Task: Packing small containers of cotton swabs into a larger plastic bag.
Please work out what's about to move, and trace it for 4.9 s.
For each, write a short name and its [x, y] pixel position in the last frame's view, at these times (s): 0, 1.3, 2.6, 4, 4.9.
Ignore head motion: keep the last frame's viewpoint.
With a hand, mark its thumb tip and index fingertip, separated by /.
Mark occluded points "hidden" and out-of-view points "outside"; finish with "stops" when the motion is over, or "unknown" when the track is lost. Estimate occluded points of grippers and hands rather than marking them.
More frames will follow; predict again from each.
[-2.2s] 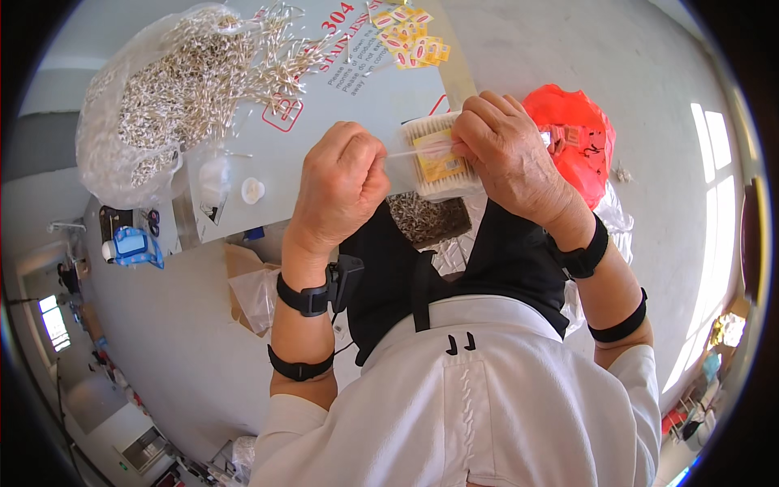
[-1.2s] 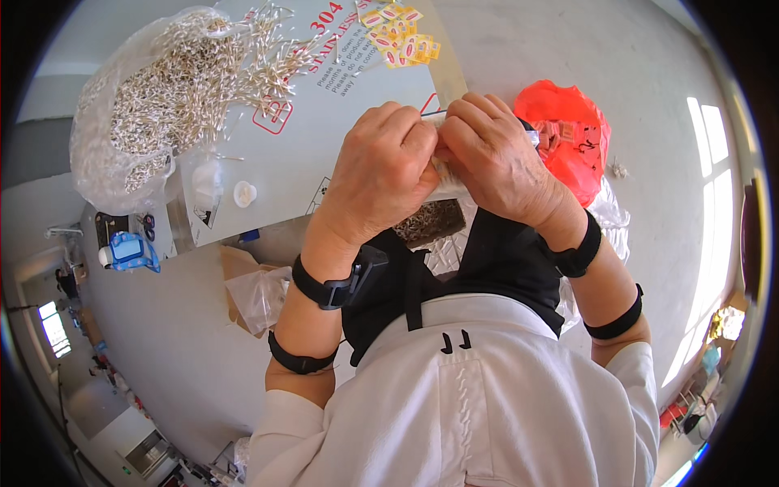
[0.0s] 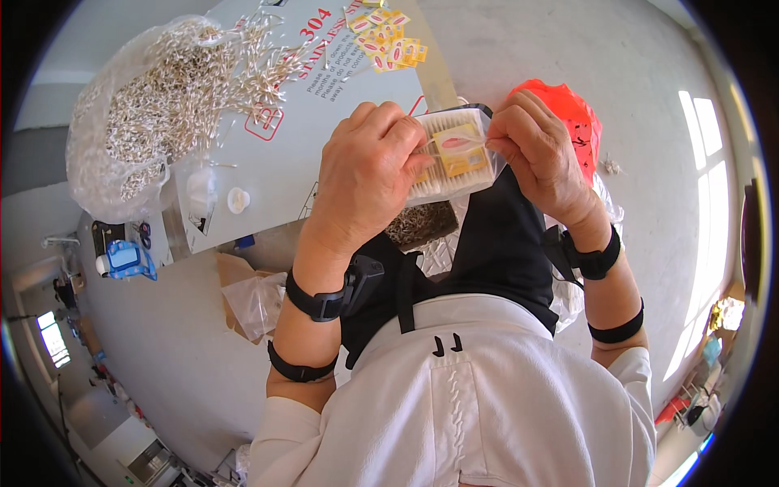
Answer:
clear zip bag of cotton swab packs: [448, 153] [428, 161] [436, 154] [441, 153] [443, 156]
left hand: [420, 157]/[419, 137] [411, 137]/[415, 137] [425, 149]/[422, 140] [425, 149]/[421, 145] [421, 143]/[422, 142]
right hand: [493, 142]/[504, 134] [453, 149]/[454, 143] [448, 146]/[457, 136] [456, 143]/[462, 135] [451, 147]/[453, 131]

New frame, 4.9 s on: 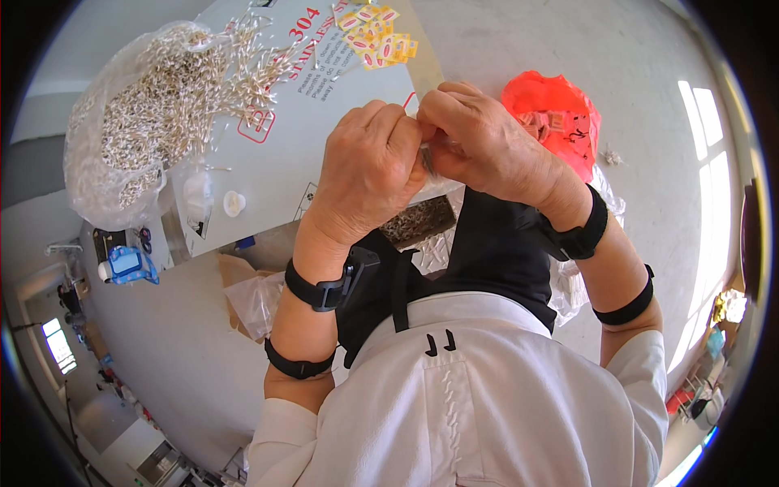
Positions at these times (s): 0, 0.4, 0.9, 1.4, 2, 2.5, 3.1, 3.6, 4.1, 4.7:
clear zip bag of cotton swab packs: [430, 156] [445, 145] [435, 144] [422, 155] [401, 155] [396, 157] [346, 124] [359, 137] [371, 132] [368, 131]
left hand: [407, 143]/[407, 142] [400, 148]/[398, 145] [398, 139]/[398, 138] [398, 150]/[392, 147] [331, 171]/[331, 170] [334, 156]/[325, 145] [271, 144]/[277, 154] [339, 123]/[318, 96] [388, 148]/[367, 109] [321, 142]/[300, 119]
right hand: [439, 146]/[439, 129] [501, 131]/[498, 115] [451, 130]/[451, 116] [425, 144]/[431, 133] [431, 139]/[439, 128] [425, 142]/[430, 131] [455, 114]/[463, 106] [367, 110]/[360, 74] [388, 124]/[378, 90] [407, 112]/[419, 74]

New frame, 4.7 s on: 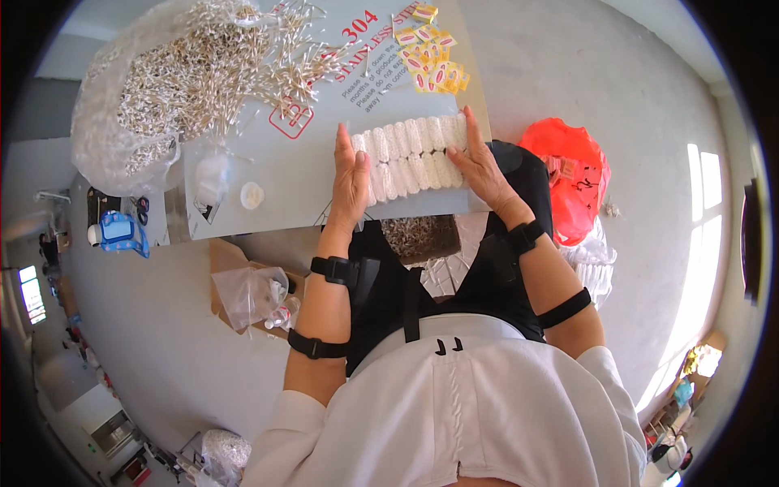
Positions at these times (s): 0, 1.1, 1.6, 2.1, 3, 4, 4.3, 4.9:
clear zip bag of cotton swab packs: [410, 157] [405, 166] [409, 159] [414, 161] [409, 161] [413, 162] [421, 162] [426, 163]
left hand: [363, 158]/[342, 128] [334, 144]/[317, 122] [406, 177]/[332, 146] [402, 164]/[338, 125] [386, 172]/[327, 138] [325, 152]/[351, 152] [315, 140]/[353, 129] [325, 135]/[354, 121]
right hand: [450, 147]/[465, 111] [466, 129]/[483, 101] [426, 181]/[485, 126] [436, 164]/[482, 126] [447, 172]/[460, 140] [481, 136]/[461, 134] [503, 145]/[471, 140] [515, 146]/[474, 138]

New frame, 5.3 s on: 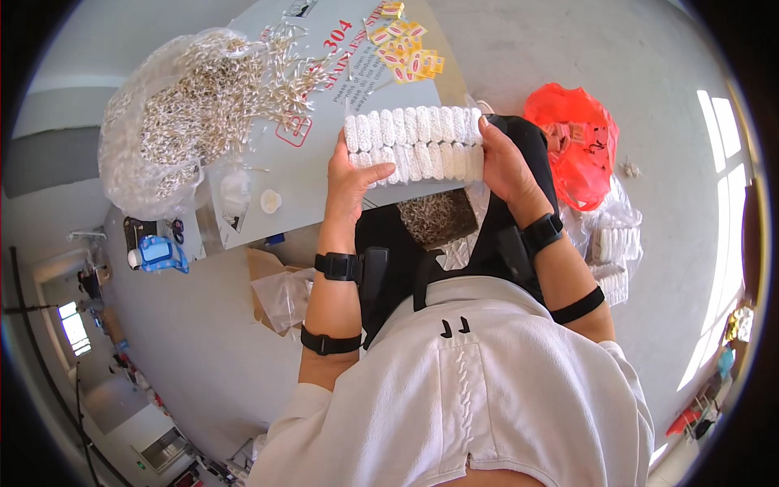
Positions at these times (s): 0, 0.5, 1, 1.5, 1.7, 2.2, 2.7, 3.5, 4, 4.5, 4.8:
clear zip bag of cotton swab packs: [414, 145] [418, 146] [416, 147] [433, 179] [428, 179] [434, 177] [426, 180] [431, 175] [485, 176] [552, 207] [559, 203]
left hand: [395, 166]/[368, 121] [401, 176]/[377, 143] [309, 146]/[345, 150] [382, 141]/[380, 130] [444, 166]/[422, 130] [433, 165]/[410, 129] [401, 191]/[387, 174] [358, 161]/[378, 143] [413, 156]/[413, 142] [524, 190]/[517, 199] [598, 232]/[592, 170]
right hand: [484, 118]/[456, 117] [458, 164]/[460, 116] [507, 106]/[490, 122] [461, 131]/[461, 121] [444, 168]/[436, 132] [447, 162]/[445, 126] [460, 188]/[481, 145] [477, 163]/[484, 137] [536, 182]/[531, 157] [587, 212]/[572, 176] [595, 237]/[581, 202]

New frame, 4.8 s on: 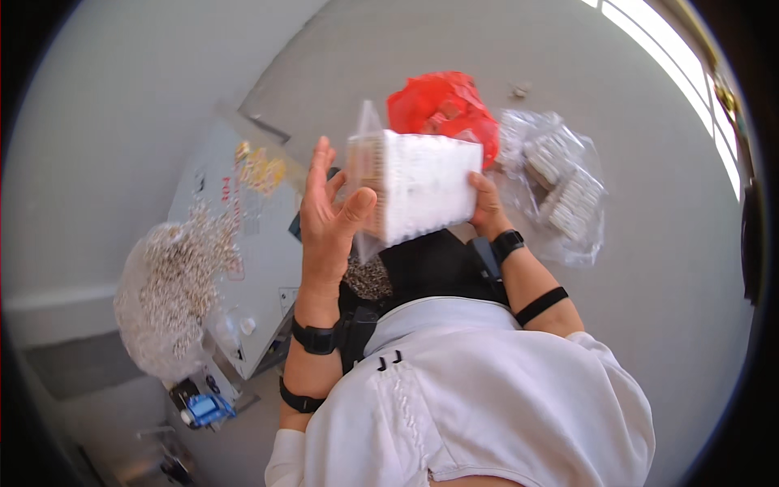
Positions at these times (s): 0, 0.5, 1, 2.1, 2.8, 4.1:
clear zip bag of cotton swab packs: [416, 183] [541, 231] [594, 261] [599, 268] [582, 202] [572, 202]
left hand: [371, 184]/[335, 153] [417, 217]/[418, 204] [383, 206]/[387, 199] [397, 197]/[399, 192] [439, 217]/[441, 209] [450, 222]/[454, 204]
right hand: [467, 175]/[442, 161] [558, 257]/[554, 249] [593, 272]/[591, 283] [608, 293]/[608, 290] [577, 230]/[579, 222] [503, 209]/[517, 204]

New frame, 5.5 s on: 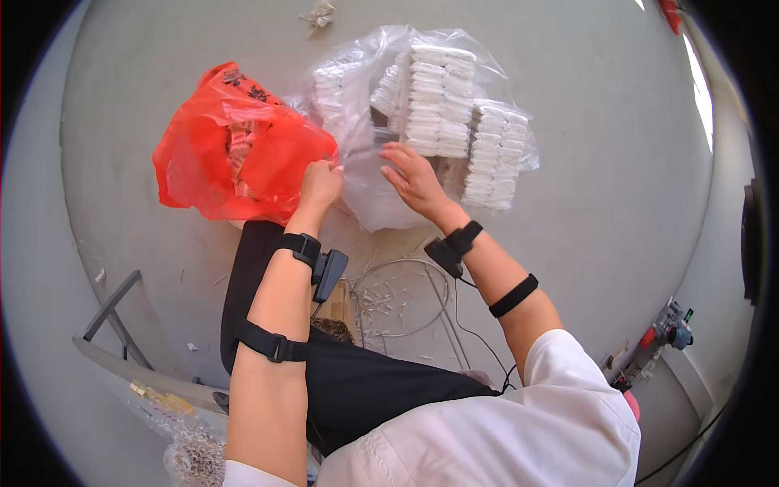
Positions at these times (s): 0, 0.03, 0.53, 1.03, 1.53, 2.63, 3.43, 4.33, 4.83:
large clear plastic bag: [411, 131] [412, 132] [411, 123] [412, 133] [416, 136] [428, 136] [324, 153] [312, 129] [347, 139]
left hand: [342, 165]/[333, 165] [344, 167]/[335, 168] [342, 151]/[330, 150] [349, 135]/[343, 124] [353, 115]/[355, 107] [313, 101]/[307, 106] [79, 391]/[90, 240] [44, 341]/[68, 281] [113, 358]/[80, 271]
right hand: [384, 178]/[384, 158] [374, 165]/[379, 144] [351, 118]/[342, 121] [518, 159]/[520, 157] [532, 164]/[525, 165] [583, 195]/[576, 196] [358, 117]/[358, 103] [365, 79]/[366, 65] [360, 110]/[361, 91]

